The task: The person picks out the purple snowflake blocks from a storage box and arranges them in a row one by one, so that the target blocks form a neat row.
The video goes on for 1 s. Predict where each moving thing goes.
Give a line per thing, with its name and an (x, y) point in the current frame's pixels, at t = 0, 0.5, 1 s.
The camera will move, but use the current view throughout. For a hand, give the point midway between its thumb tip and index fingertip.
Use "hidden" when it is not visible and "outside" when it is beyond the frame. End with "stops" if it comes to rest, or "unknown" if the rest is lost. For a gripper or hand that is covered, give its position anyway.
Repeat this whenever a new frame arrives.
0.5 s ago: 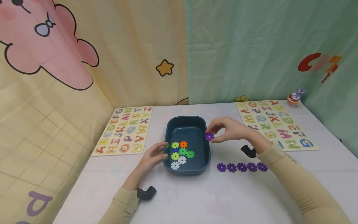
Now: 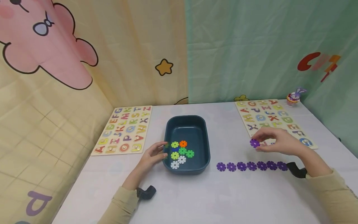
purple snowflake block: (255, 143) (286, 155) (293, 162)
right hand: (254, 145) (287, 156) (292, 164)

